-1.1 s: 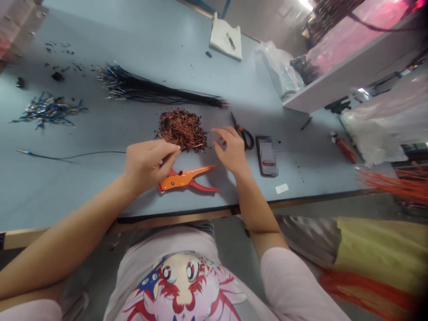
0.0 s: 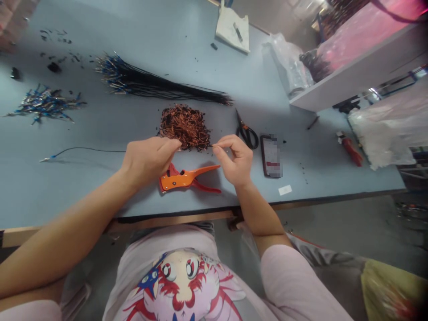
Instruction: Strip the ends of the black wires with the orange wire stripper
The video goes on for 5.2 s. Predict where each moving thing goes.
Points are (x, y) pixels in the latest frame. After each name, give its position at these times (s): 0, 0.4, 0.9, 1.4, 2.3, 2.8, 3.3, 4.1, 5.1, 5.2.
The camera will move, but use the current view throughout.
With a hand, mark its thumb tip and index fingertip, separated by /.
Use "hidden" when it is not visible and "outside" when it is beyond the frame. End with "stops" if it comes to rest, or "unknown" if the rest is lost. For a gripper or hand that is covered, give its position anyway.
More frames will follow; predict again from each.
orange wire stripper: (187, 179) (187, 179) (187, 179) (187, 179) (187, 179) (187, 179) (201, 151) (207, 159) stops
single black wire with blue tip: (120, 152) (157, 131) (152, 143) (154, 158) (120, 165) (89, 146) (79, 149) (112, 160) stops
left hand: (172, 146)/(176, 146) (148, 130)/(152, 130) (107, 152)/(113, 152) (91, 183)/(111, 175) (197, 159)/(190, 158) (170, 131)/(171, 134) (157, 120)/(155, 124) (195, 159)/(194, 158) (193, 162)/(199, 163) (193, 162)/(199, 162)
right hand: (216, 146)/(215, 152) (236, 129)/(235, 135) (247, 125)/(247, 129) (238, 125)/(238, 128) (198, 159)/(198, 165) (210, 169)/(211, 157) (208, 168)/(202, 156) (207, 173)/(195, 173) (204, 172)/(205, 180) (203, 172)/(205, 180)

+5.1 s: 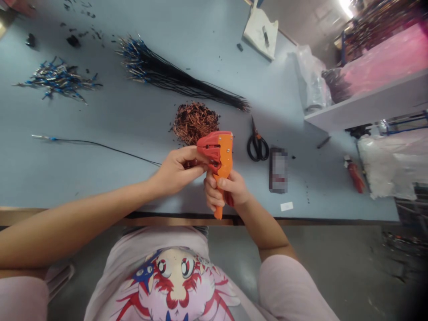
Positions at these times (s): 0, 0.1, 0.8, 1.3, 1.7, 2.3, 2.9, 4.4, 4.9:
orange wire stripper: (221, 167) (221, 167) (236, 150) (232, 152) (233, 160) (237, 153) (221, 162) (223, 160) (230, 154)
single black wire with blue tip: (124, 152) (124, 153) (106, 147) (115, 156) (129, 167) (114, 167) (108, 157) (105, 156) (96, 148)
left hand: (206, 166)/(212, 168) (206, 166)/(212, 167) (192, 144)/(196, 143) (201, 163)/(204, 166) (204, 167)/(207, 168) (195, 152)/(198, 154) (190, 140)/(195, 144) (191, 143)/(192, 149) (182, 131)/(184, 135)
right hand: (218, 180)/(215, 186) (217, 180)/(215, 186) (232, 162)/(219, 158) (213, 166)/(215, 159) (212, 169)/(212, 169) (214, 168)/(216, 165) (210, 178)/(207, 172) (208, 173)/(216, 184) (224, 167)/(214, 163)

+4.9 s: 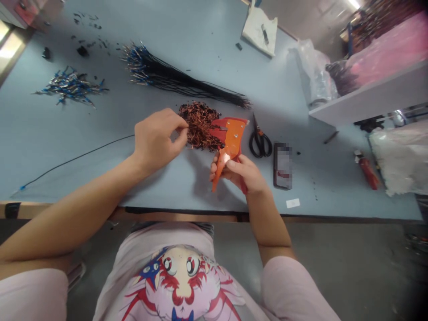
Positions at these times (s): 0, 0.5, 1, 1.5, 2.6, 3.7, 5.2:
orange wire stripper: (230, 149) (201, 176) (203, 167) (219, 158) (182, 128) (164, 147) (155, 119)
single black wire with blue tip: (104, 146) (97, 152) (98, 163) (104, 166) hidden (176, 177) (169, 171)
black-handled scissors: (259, 138) (259, 138) (259, 138) (259, 138) (263, 135) (232, 152) (256, 136)
left hand: (183, 129)/(185, 133) (173, 118)/(176, 122) (182, 117)/(174, 121) (197, 128)/(186, 133) (191, 105)/(184, 120) (165, 104)/(189, 140) (149, 79)/(193, 111)
right hand: (225, 162)/(216, 160) (203, 182)/(190, 177) (202, 183)/(196, 172) (209, 179)/(207, 160) (257, 144)/(259, 143) (227, 163)/(235, 148) (257, 144)/(259, 137)

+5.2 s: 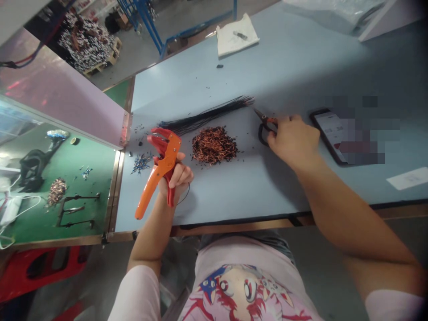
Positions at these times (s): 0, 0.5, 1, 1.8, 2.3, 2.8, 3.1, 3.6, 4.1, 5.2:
orange wire stripper: (166, 164) (171, 169) (170, 174) (170, 165) (228, 156) (241, 136) (253, 120) (237, 157) (243, 160) (232, 166)
single black wire with blue tip: (187, 192) (186, 189) (178, 193) (168, 199) (180, 193) (160, 186) (161, 181) (163, 172) (162, 175) (141, 170)
left hand: (155, 148)/(186, 147) (170, 154)/(186, 157) (173, 171)/(167, 171) (168, 151)/(174, 158) (217, 164)/(220, 161) (183, 156)/(182, 156) (174, 131)/(168, 132) (194, 161)/(199, 156) (192, 165)/(196, 163) (170, 165)/(173, 164)
right hand: (272, 133)/(275, 123) (273, 136)/(273, 130) (267, 134)/(269, 132) (268, 135)/(272, 128) (220, 165)/(230, 166) (233, 150)/(248, 150) (242, 150)/(246, 142) (243, 186)/(238, 174) (229, 194)/(246, 185) (226, 191)/(235, 190)

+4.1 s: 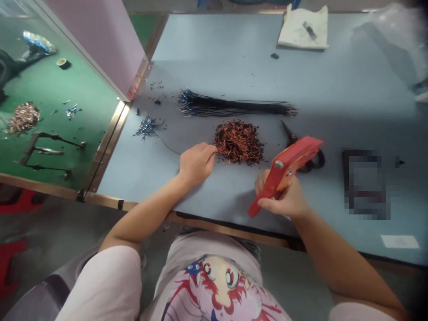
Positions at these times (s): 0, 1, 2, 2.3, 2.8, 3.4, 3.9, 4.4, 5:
orange wire stripper: (282, 174) (265, 175) (272, 182) (268, 172) (284, 166) (272, 169) (265, 167) (261, 165) (258, 170)
single black wire with blue tip: (174, 152) (166, 140) (146, 104) (162, 165) (185, 164) (175, 165) (171, 161) (171, 164) (178, 162)
left hand: (211, 153)/(214, 152) (202, 148)/(205, 148) (146, 115)/(143, 107) (212, 153)/(214, 151) (232, 172)/(233, 176) (219, 161)/(223, 167) (206, 145)/(207, 143) (213, 153)/(214, 154) (222, 158)/(221, 160)
right hand: (254, 203)/(268, 198) (247, 197)/(257, 199) (266, 199)/(264, 193) (276, 179)/(256, 179) (265, 176)/(268, 172) (258, 201)/(249, 171) (266, 199)/(252, 171) (249, 175)/(246, 173) (247, 182)/(244, 181)

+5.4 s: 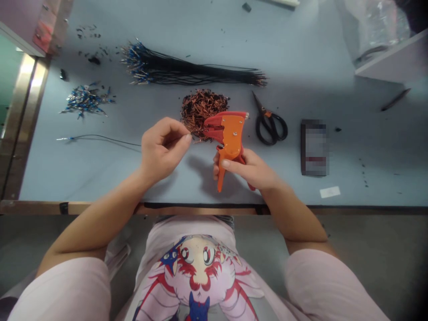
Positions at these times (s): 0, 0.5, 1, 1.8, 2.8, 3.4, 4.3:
orange wire stripper: (231, 146) (227, 153) (227, 153) (227, 151) (228, 152) (232, 147) (207, 173)
single black wire with blue tip: (130, 144) (132, 145) (132, 144) (133, 144) (132, 142) (129, 142) (143, 143)
left hand: (189, 135)/(186, 139) (192, 140)/(192, 143) (191, 142)/(192, 145) (191, 142)/(191, 145) (189, 142)/(195, 144) (185, 137)/(188, 141) (196, 148)/(202, 149)
right hand: (219, 163)/(216, 161) (216, 170)/(216, 172) (213, 172)/(222, 183) (213, 174)/(219, 178) (215, 174)/(217, 176) (220, 165)/(218, 168) (224, 158)/(223, 153)

